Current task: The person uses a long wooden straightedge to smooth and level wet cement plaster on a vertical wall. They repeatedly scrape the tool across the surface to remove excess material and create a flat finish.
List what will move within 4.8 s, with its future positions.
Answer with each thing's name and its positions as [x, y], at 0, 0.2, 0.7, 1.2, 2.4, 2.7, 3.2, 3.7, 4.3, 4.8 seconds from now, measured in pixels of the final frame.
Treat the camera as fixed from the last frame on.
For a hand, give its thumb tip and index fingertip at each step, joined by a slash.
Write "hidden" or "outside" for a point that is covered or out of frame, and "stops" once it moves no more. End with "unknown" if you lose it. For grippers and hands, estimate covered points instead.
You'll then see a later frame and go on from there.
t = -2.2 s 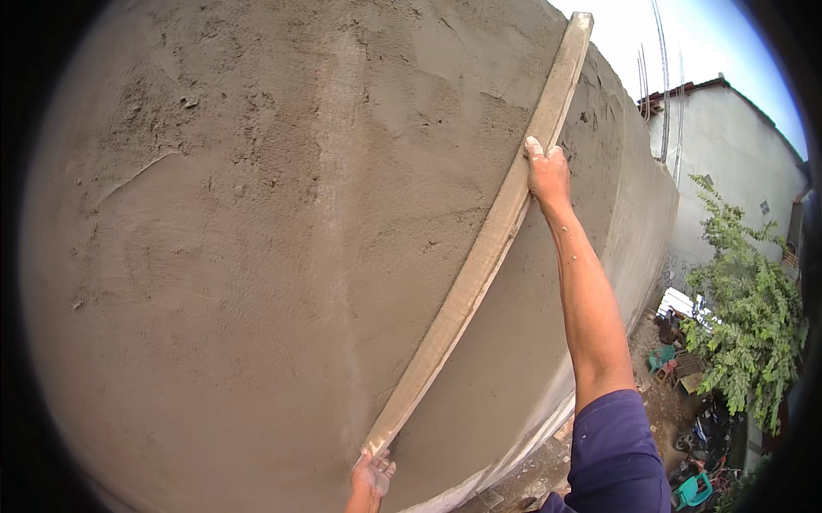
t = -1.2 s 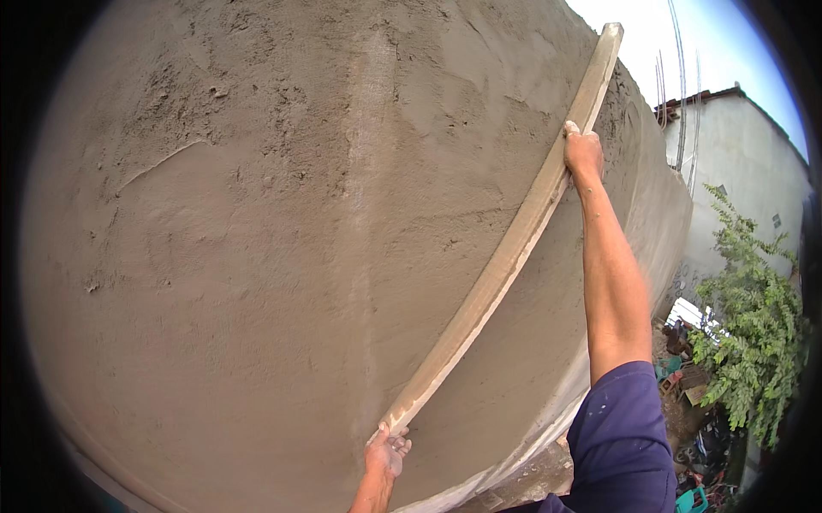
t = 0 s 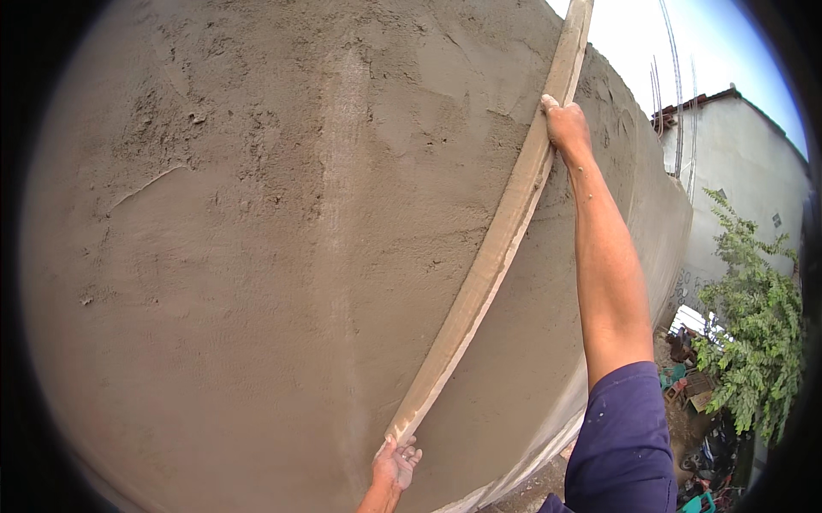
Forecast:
long wooden straightedge: [510, 221] [493, 229] [459, 256] [497, 266] [458, 449] [476, 429] [475, 384] [416, 326] [453, 319] [542, 258]
left hand: [384, 445]/[398, 443] [373, 457]/[387, 456] [361, 472]/[375, 471] [340, 466]/[354, 467] outside [376, 482]/[377, 483] [384, 432]/[384, 434] [303, 364]/[301, 370] [276, 381]/[270, 358] [303, 320]/[320, 289]
right hand: [541, 108]/[556, 125] [513, 144]/[534, 156] [481, 186]/[505, 194] [532, 183]/[552, 194] [520, 397]/[522, 399] [548, 368]/[546, 370] [581, 301]/[576, 303] [576, 268]/[571, 270] [575, 269]/[566, 278] [602, 226]/[595, 241]

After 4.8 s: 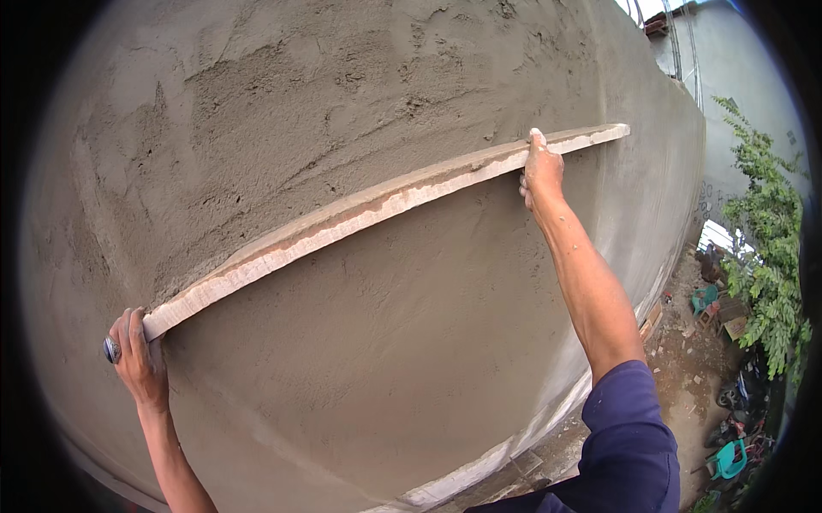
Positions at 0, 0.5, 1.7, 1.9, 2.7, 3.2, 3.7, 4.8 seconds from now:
long wooden straightedge: [379, 204] [400, 148] [296, 21] [273, 100] [243, 58] [227, 64] [245, 74] [369, 223]
left hand: [149, 329]/[138, 307] [156, 319]/[144, 296] [100, 148]/[98, 132] [98, 230]/[84, 195] [76, 200]/[66, 171] [59, 204]/[57, 183] [69, 201]/[66, 188] [138, 357]/[121, 343]
right hand: [536, 129]/[530, 153] [540, 78]/[562, 108] [552, 13]/[548, 27] [528, 41]/[527, 59] [527, 13]/[526, 29] [525, 7]/[525, 21] [526, 17]/[528, 33] [502, 121]/[515, 139]

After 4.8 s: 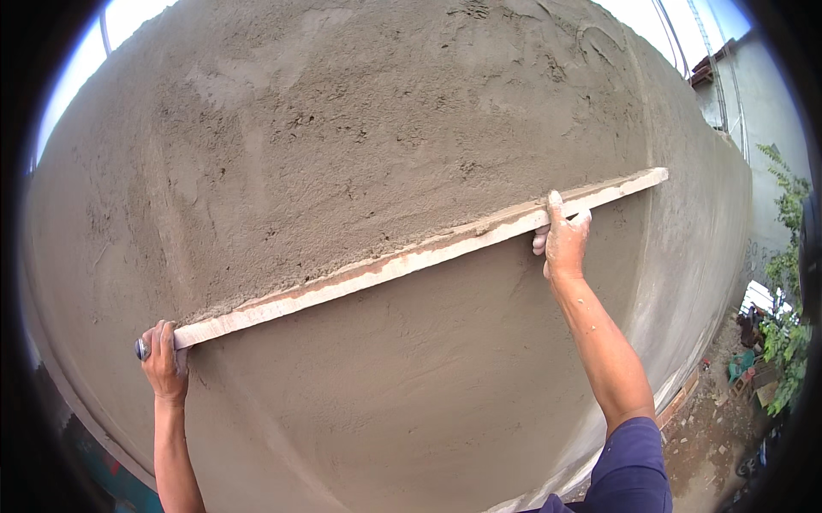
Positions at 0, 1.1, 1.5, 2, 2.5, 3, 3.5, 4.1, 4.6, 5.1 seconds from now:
long wooden straightedge: [424, 254] [465, 171] [437, 69] [456, 129] [473, 169] [483, 301] [468, 453] outside outside outside
left hand: [178, 329]/[166, 311] [166, 283]/[161, 262] [170, 242]/[162, 221] [184, 286]/[182, 260] [199, 308]/[197, 284] [220, 373]/[220, 353] [232, 449]/[212, 426] [250, 482]/[257, 486] outside outside
right hand: [550, 175]/[561, 192] [554, 137]/[566, 158] [549, 35]/[558, 52] [564, 82]/[564, 99] [572, 119]/[572, 134] [568, 256]/[575, 266] [550, 423]/[556, 430] [526, 512]/outside [519, 487]/[534, 489] [551, 502]/[557, 502]

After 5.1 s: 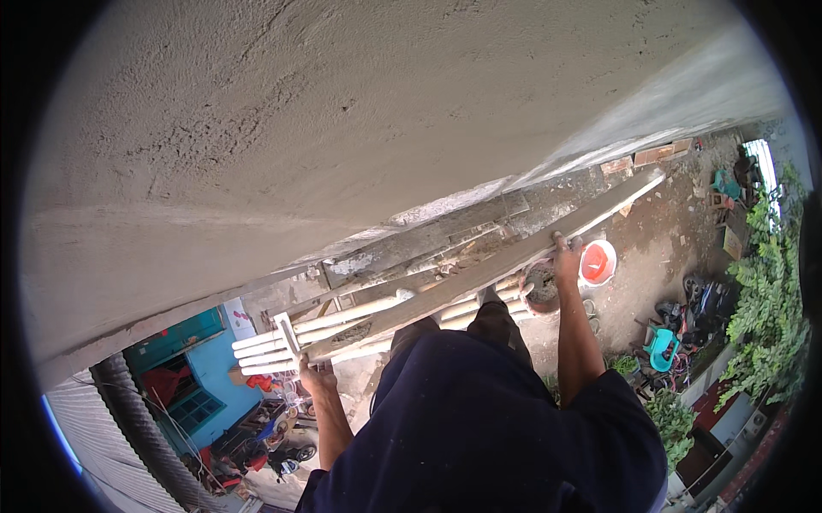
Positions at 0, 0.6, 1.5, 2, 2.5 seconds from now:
long wooden straightedge: [485, 273] [498, 212] [554, 251] [618, 277] [632, 271]
left hand: [301, 356]/[305, 350] [300, 295]/[305, 285] [377, 254]/[378, 250] [464, 241]/[466, 241] [425, 275]/[425, 271]
right hand: [556, 231]/[561, 231] [651, 162]/[658, 148] [629, 295]/[655, 246] [646, 316]/[679, 292] [669, 296]/[699, 280]

